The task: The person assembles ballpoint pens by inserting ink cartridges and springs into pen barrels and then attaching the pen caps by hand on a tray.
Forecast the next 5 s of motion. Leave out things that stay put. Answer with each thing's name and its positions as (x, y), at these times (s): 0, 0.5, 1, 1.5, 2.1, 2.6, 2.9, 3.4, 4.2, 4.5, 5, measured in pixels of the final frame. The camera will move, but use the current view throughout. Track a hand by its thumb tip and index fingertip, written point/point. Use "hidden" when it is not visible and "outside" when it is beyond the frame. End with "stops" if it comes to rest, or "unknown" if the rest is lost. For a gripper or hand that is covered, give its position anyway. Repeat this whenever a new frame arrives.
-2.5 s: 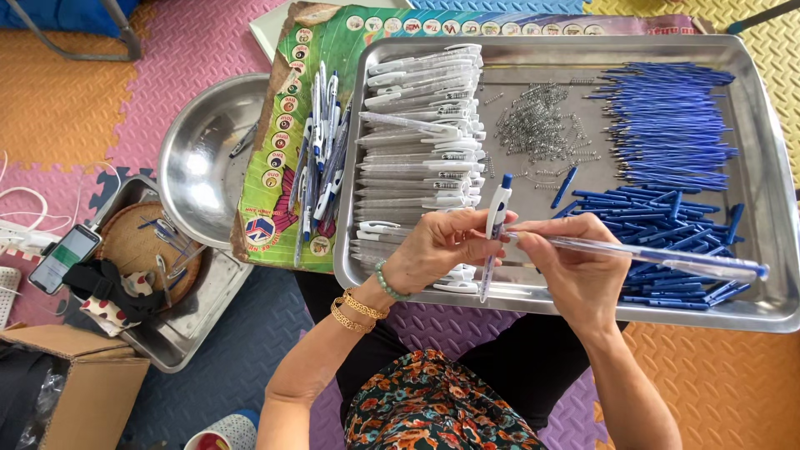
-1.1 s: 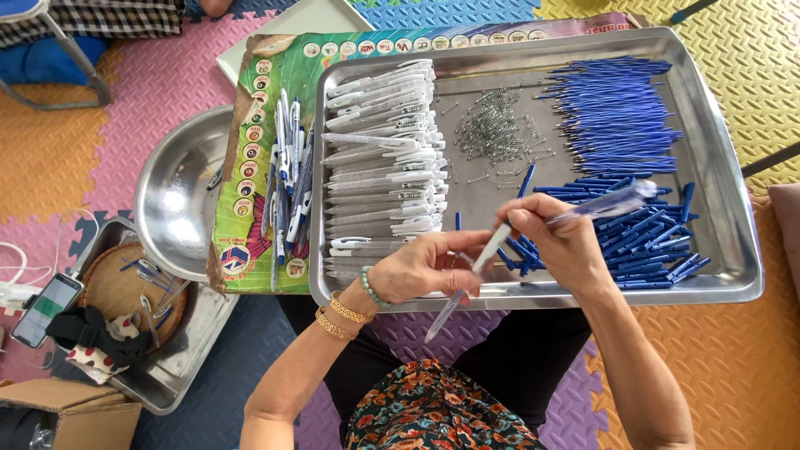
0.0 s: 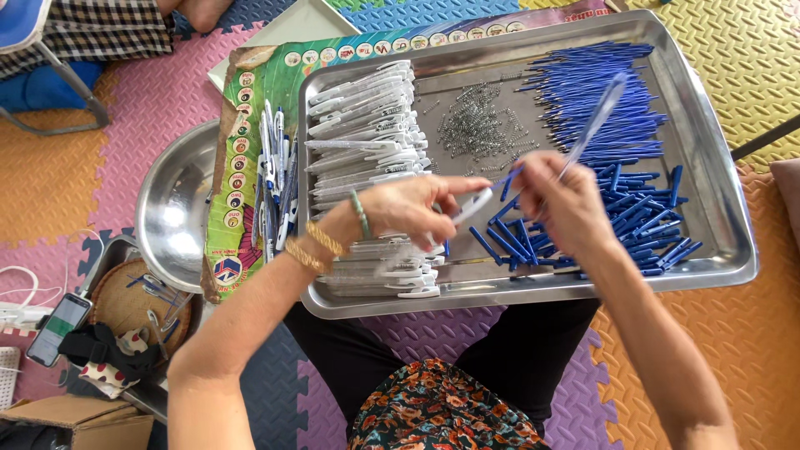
clear pen with blue button and white clip: (590, 127) (655, 81) (729, 69) hidden hidden hidden hidden hidden (521, 223) (527, 225) (531, 274)
white and translucent pen barrel: (440, 229) (430, 138) (479, 135) (363, 99) hidden hidden hidden hidden hidden hidden hidden
white and translucent pen barrel: hidden hidden hidden hidden hidden hidden hidden (251, 202) (415, 235) (421, 235) (430, 238)
blue pen plunger: hidden hidden hidden hidden hidden hidden hidden (221, 145) (421, 178) (431, 180) (439, 177)
thin blue ink cartridge: (502, 183) (547, 125) hidden hidden hidden hidden hidden hidden hidden hidden hidden
left hand: (446, 235)/(488, 184) (442, 129)/(435, 137) (494, 144)/(483, 141) (381, 114)/(377, 92) (379, 142)/(384, 116) (271, 178)/(260, 165) (267, 212)/(268, 200) (259, 202)/(256, 188) (423, 250)/(421, 208) (428, 252)/(427, 210) (439, 247)/(438, 210)
right hand: (527, 167)/(515, 171) (605, 100)/(593, 108) (662, 97)/(652, 99) (713, 138)/(704, 137) (706, 155)/(691, 157) (685, 150)/(675, 146) (700, 155)/(689, 152) (696, 198)/(686, 197) (427, 227)/(438, 217) (432, 228)/(441, 220) (436, 237)/(443, 238)

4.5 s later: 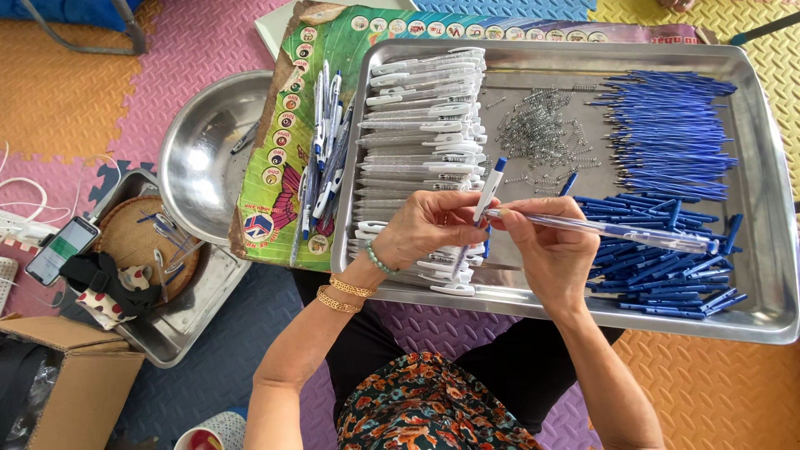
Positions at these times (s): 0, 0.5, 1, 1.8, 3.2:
clear pen with blue button and white clip: (606, 230) (599, 282) (655, 199) (729, 171) (743, 115)
white and translucent pen barrel: (476, 221) (488, 226) (500, 253) (483, 293) (552, 150)
blue pen plunger: (500, 166) (512, 165) (545, 200) (622, 199) hidden
left hand: (481, 239)/(487, 197) (497, 236)/(500, 199) (514, 270)/(529, 221) (495, 307)/(531, 236) (568, 167)/(559, 157)
right hand: (499, 215)/(510, 208) (500, 225)/(510, 228) (584, 195)/(560, 182) (675, 175)/(657, 181) (679, 134)/(663, 140)

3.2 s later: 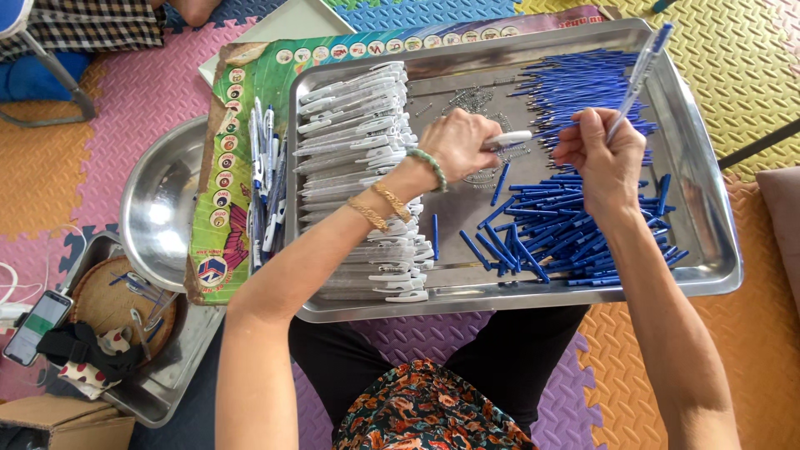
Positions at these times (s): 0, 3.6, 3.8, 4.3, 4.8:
clear pen with blue button and white clip: (636, 85) (706, 365) (707, 344) (689, 331) (683, 327)
left hand: (499, 160)/(489, 152) (257, 299)/(221, 261) (256, 210)/(244, 189) (270, 217)/(262, 210) (246, 217)/(248, 211)
right hand: (586, 112)/(575, 120) (766, 363)/(701, 328) (745, 337)/(664, 298) (704, 312)/(636, 291) (695, 308)/(630, 289)

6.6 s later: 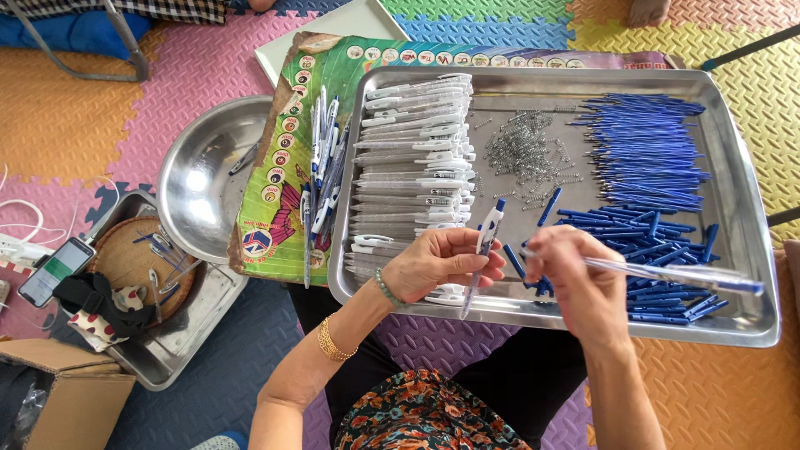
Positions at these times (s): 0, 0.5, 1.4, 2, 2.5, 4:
clear pen with blue button and white clip: (644, 270) (601, 263) (573, 324) (587, 230) (563, 223) (639, 158)
white and translucent pen barrel: (481, 259) (484, 264) (484, 268) (485, 300) (480, 306) (474, 270)
left hand: (486, 263)/(499, 247) (492, 269)/(505, 239) (496, 270)/(503, 244) (498, 305)/(521, 252) (492, 312)/(520, 252) (498, 274)/(524, 223)
right hand: (561, 242)/(541, 259) (505, 252)/(519, 247) (507, 267)/(511, 273) (540, 245)/(521, 242) (531, 241)/(513, 249) (596, 192)/(582, 192)

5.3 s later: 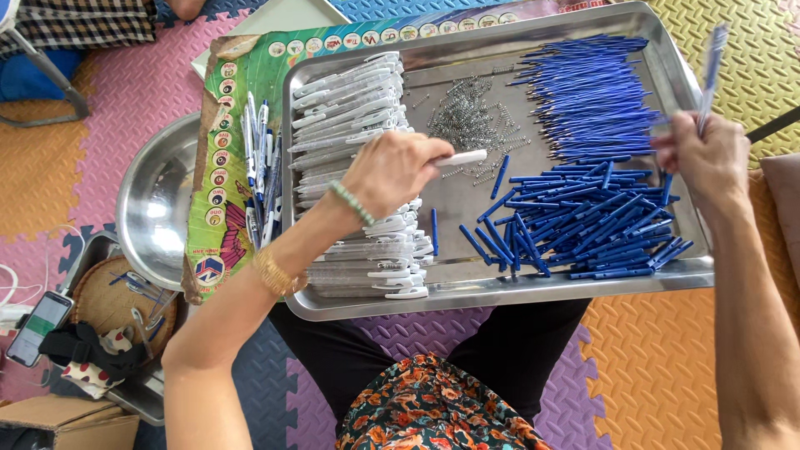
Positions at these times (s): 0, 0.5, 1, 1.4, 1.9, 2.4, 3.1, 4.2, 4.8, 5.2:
clear pen with blue button and white clip: (710, 81) (495, 179) (493, 193) (506, 205) (536, 186) (572, 164) (510, 228) (509, 237) (505, 284) (520, 268)
white and translucent pen barrel: (431, 164) (405, 136) (348, 124) hidden hidden hidden hidden hidden hidden hidden
white and translucent pen barrel: hidden hidden hidden hidden (268, 253) (238, 253) (382, 257) (402, 249) (412, 247) (417, 251)
blue pen plunger: hidden hidden hidden hidden hidden (226, 202) (393, 189) (410, 190) (425, 187) (433, 190)
left hand: (435, 163)/(444, 164) (407, 149)/(417, 131) (352, 129)/(364, 118) (263, 135)/(273, 104) (263, 223)/(250, 204) (234, 225)/(234, 210) (377, 235)/(386, 198) (403, 240)/(410, 208) (415, 238)/(421, 209) (413, 227)/(427, 210)
right hand: (680, 113)/(672, 126) (503, 185)/(497, 170) (506, 200)/(506, 184) (518, 212)/(511, 195) (537, 197)/(536, 182) (544, 191)/(533, 201) (414, 239)/(424, 230) (420, 239)/(424, 229) (420, 258)/(421, 256) (430, 248)/(440, 244)

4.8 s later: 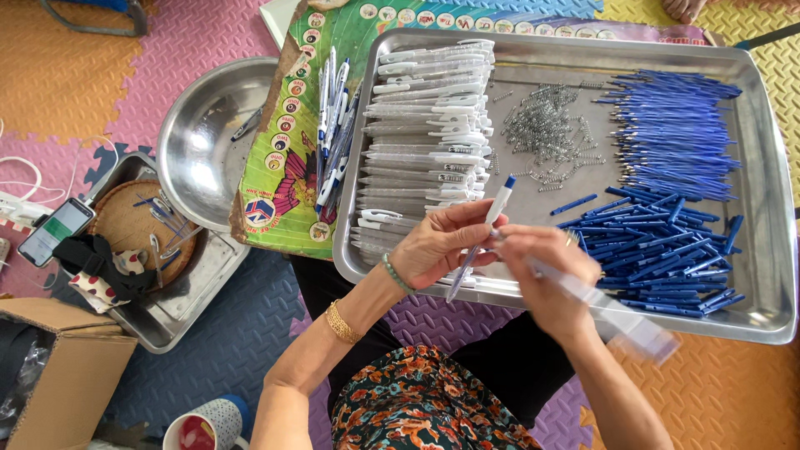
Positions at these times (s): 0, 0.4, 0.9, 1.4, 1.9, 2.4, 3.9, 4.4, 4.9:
clear pen with blue button and white clip: (588, 295) (600, 283) (540, 330) (584, 213) (693, 156) (595, 187) (791, 141) (778, 175) (758, 194)
white and translucent pen barrel: (480, 239) (482, 244) (484, 240) (477, 268) (463, 284) (486, 230) (546, 138) (443, 71) hidden
blue pen plunger: (510, 183) (515, 188) (509, 186) (554, 197) (606, 209) hidden hidden hidden hidden
left hand: (488, 230)/(498, 204) (485, 219)/(502, 206) (485, 222)/(495, 207) (500, 245)/(516, 224) (495, 261)/(522, 236) (527, 242)/(525, 214) (562, 139)/(551, 141) (453, 103)/(472, 62) (402, 113)/(392, 81)
right hand: (499, 250)/(502, 248) (506, 244)/(519, 241) (494, 259)/(494, 262) (530, 215)/(518, 220) (625, 189)/(610, 206) (557, 218)/(534, 212) (733, 164)/(724, 170) (755, 192)/(747, 181) (721, 203)/(710, 195)

